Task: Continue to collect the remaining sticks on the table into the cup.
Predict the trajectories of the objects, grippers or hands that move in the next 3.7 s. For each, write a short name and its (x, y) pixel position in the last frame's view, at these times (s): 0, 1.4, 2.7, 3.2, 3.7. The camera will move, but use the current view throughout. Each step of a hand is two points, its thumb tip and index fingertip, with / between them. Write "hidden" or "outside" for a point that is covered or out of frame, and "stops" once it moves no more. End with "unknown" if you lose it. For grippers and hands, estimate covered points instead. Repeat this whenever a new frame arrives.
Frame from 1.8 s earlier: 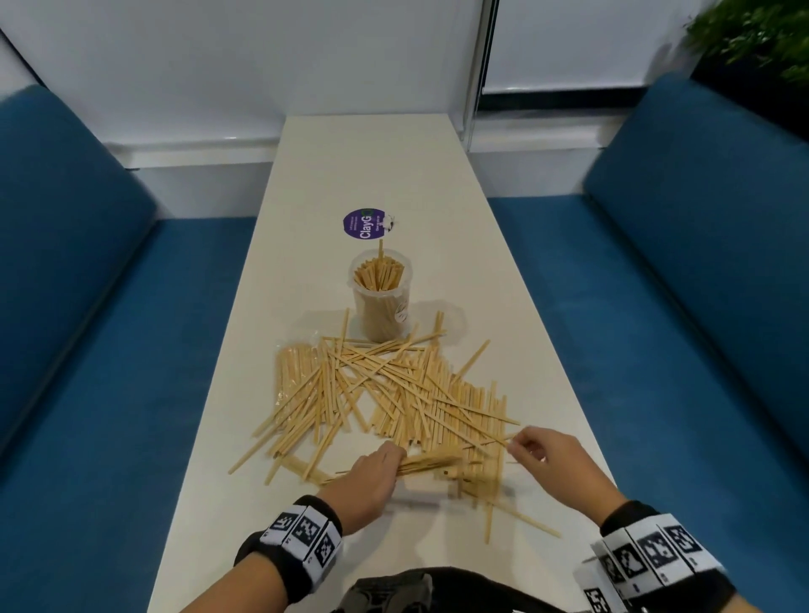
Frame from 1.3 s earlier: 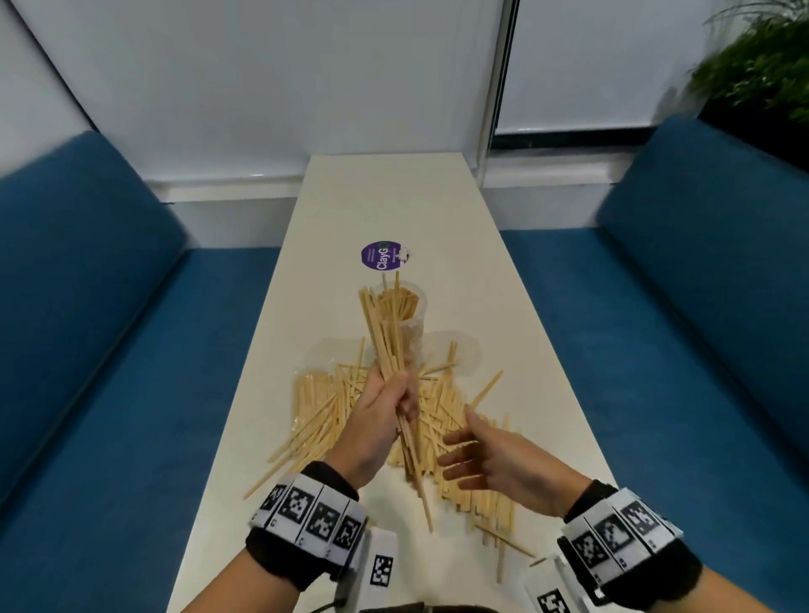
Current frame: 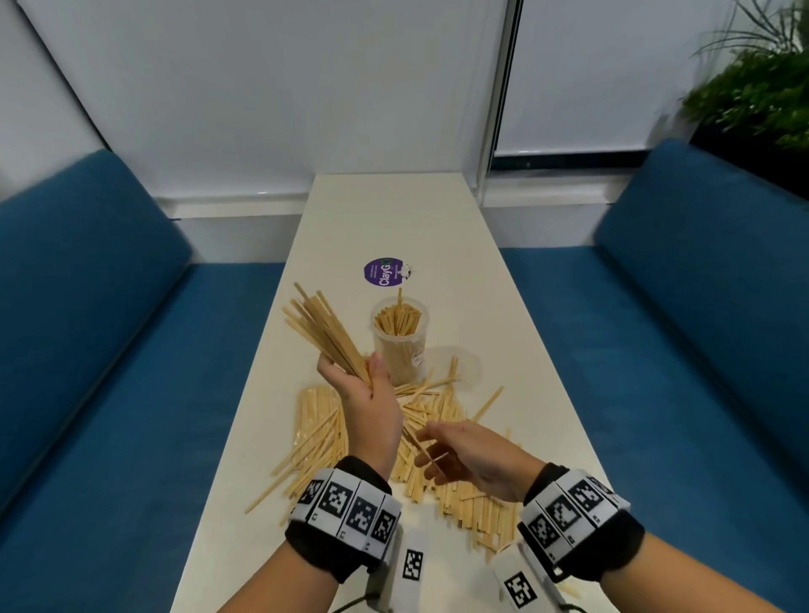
bunch of wooden sticks: (356, 367) (462, 369) (447, 376) (427, 406) (433, 386)
left hand: (376, 351)/(332, 329) (427, 384)/(453, 382) (457, 412)/(462, 383) (443, 417)/(437, 428) (439, 405)/(442, 394)
right hand: (425, 421)/(410, 442) (449, 334)/(436, 390) (422, 334)/(398, 368) (419, 363)/(412, 371) (399, 376)/(410, 394)

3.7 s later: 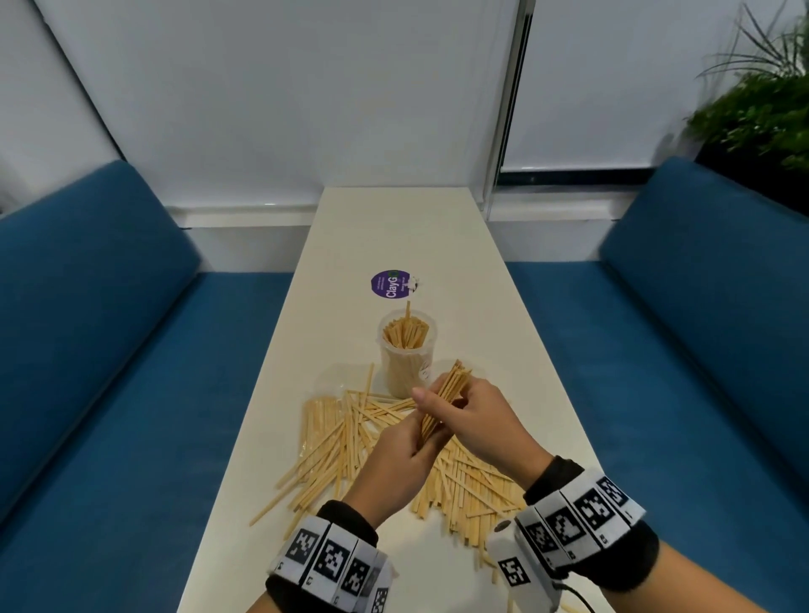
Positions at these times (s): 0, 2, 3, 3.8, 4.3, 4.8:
bunch of wooden sticks: (442, 401) (408, 330) hidden hidden hidden hidden
bunch of wooden sticks: hidden hidden hidden (428, 468) (414, 471) (408, 456)
left hand: (448, 420)/(451, 409) (275, 541)/(282, 540) (460, 474)/(437, 430) (456, 475)/(417, 448) (423, 455)/(425, 456) (418, 446)/(422, 447)
right hand: (410, 390)/(420, 408) (391, 335)/(417, 332) (536, 515)/(538, 525) (469, 491)/(484, 481) (468, 494)/(482, 480) (464, 488)/(489, 461)

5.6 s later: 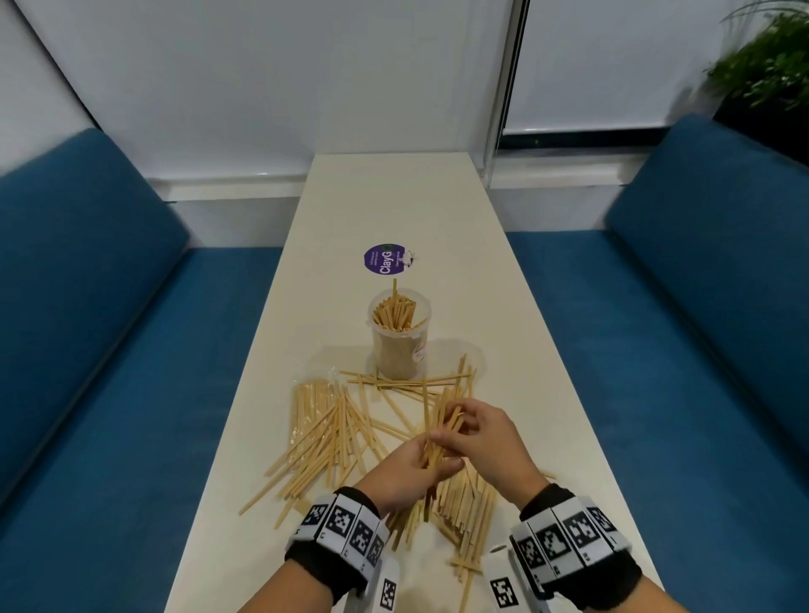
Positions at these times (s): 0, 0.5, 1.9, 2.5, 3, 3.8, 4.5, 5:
bunch of wooden sticks: (427, 455) (399, 420) (452, 410) (448, 398) (445, 389) (447, 425) (445, 493) (421, 490)
small bunch of wooden sticks: (308, 459) (308, 459) (308, 459) (308, 459) (308, 459) (308, 459) (312, 457) (325, 462)
left hand: (463, 457)/(458, 436) (410, 380)/(412, 420) (453, 415)/(466, 425) (446, 433)/(449, 426) (406, 398)/(453, 410) (415, 441)/(436, 451) (340, 450)/(315, 436) (329, 458)/(333, 446)
right hand: (429, 432)/(438, 417) (449, 432)/(440, 468) (421, 395)/(407, 410) (424, 369)/(417, 427) (419, 360)/(413, 396) (430, 366)/(443, 415) (425, 455)/(430, 468) (407, 458)/(398, 472)

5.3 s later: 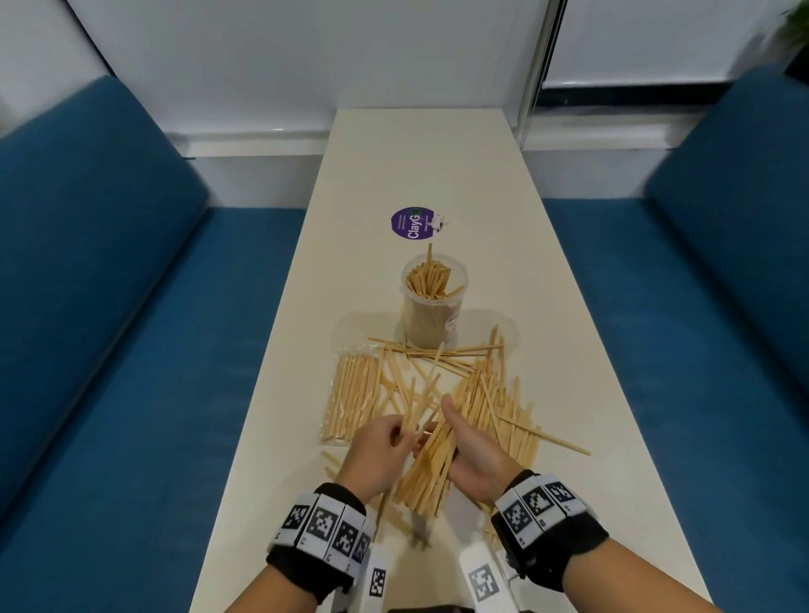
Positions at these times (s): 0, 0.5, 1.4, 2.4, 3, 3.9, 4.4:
bunch of wooden sticks: (437, 455) (456, 427) (457, 391) (485, 391) (470, 409) (483, 380) (474, 383)
left hand: (416, 426)/(424, 437) (451, 430)/(453, 392) (441, 395)/(472, 393) (481, 438)/(488, 403) (501, 428)/(471, 442) (468, 441)/(482, 416) (478, 422)/(474, 416)
right hand: (438, 395)/(418, 423) (441, 393)/(452, 401) (424, 376)/(433, 375) (469, 339)/(464, 397) (469, 369)/(447, 335) (473, 343)/(487, 366) (449, 353)/(460, 366)

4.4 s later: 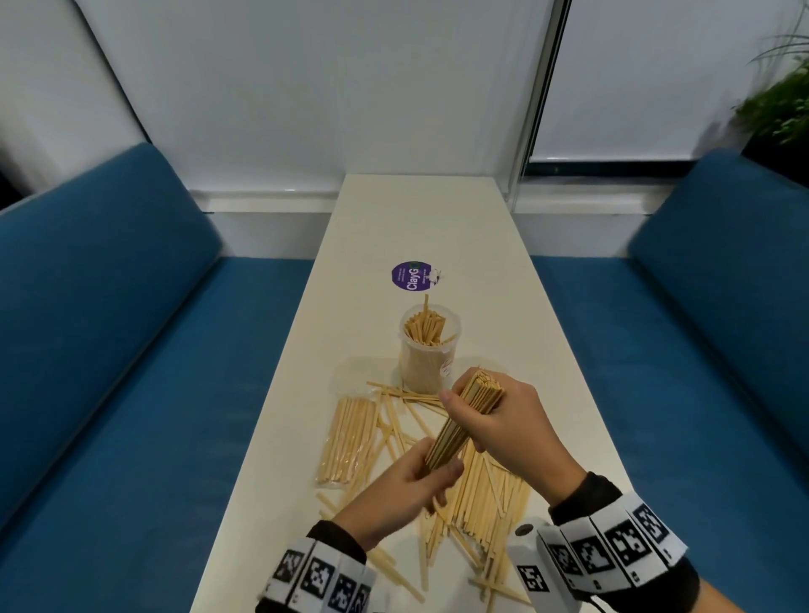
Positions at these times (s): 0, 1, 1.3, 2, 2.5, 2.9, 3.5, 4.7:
bunch of wooden sticks: (463, 421) (446, 321) (437, 333) hidden hidden hidden hidden hidden
bunch of wooden sticks: hidden hidden hidden (461, 469) (476, 474) (471, 472) (455, 463) (511, 412)
left hand: (467, 458)/(464, 455) (285, 561)/(297, 560) (347, 534)/(359, 520) (372, 535)/(384, 529) (460, 472)/(449, 449) (476, 492)/(453, 477) (426, 472)/(428, 480) (432, 436)/(429, 427)
right hand: (440, 392)/(450, 404) (442, 305)/(452, 320) (422, 329)/(440, 326) (542, 489)/(547, 478) (520, 530)/(526, 524) (495, 527)/(481, 526) (465, 462)/(472, 483) (515, 369)/(503, 390)

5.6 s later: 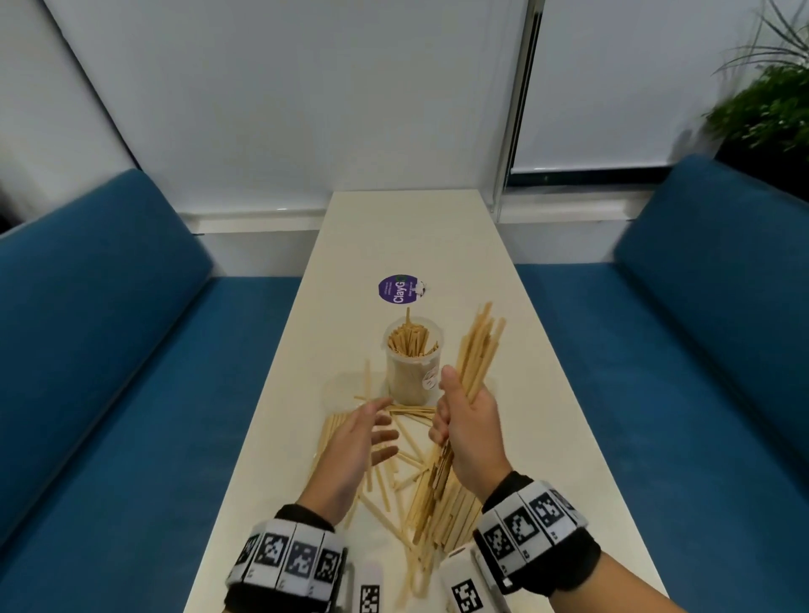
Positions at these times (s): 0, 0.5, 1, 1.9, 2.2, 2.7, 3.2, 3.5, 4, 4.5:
bunch of wooden sticks: (463, 398) (435, 428) (453, 390) (440, 417) (439, 418) (453, 413) (442, 444) (453, 448) (450, 434) (450, 435)
left hand: (372, 398)/(398, 394) (415, 411)/(444, 407) (417, 465)/(452, 488) (419, 447)/(450, 455) (413, 439)/(445, 441) (453, 467)/(450, 413) (462, 468)/(446, 475) (476, 467)/(470, 471) (471, 451)/(448, 483) (476, 473)/(452, 492)
right hand: (448, 366)/(439, 388) (416, 390)/(416, 413) (436, 371)/(427, 371) (415, 378)/(430, 364) (416, 378)/(424, 364) (441, 355)/(408, 392) (459, 353)/(487, 270) (439, 396)/(417, 384) (423, 425)/(432, 384) (424, 410)/(424, 441)

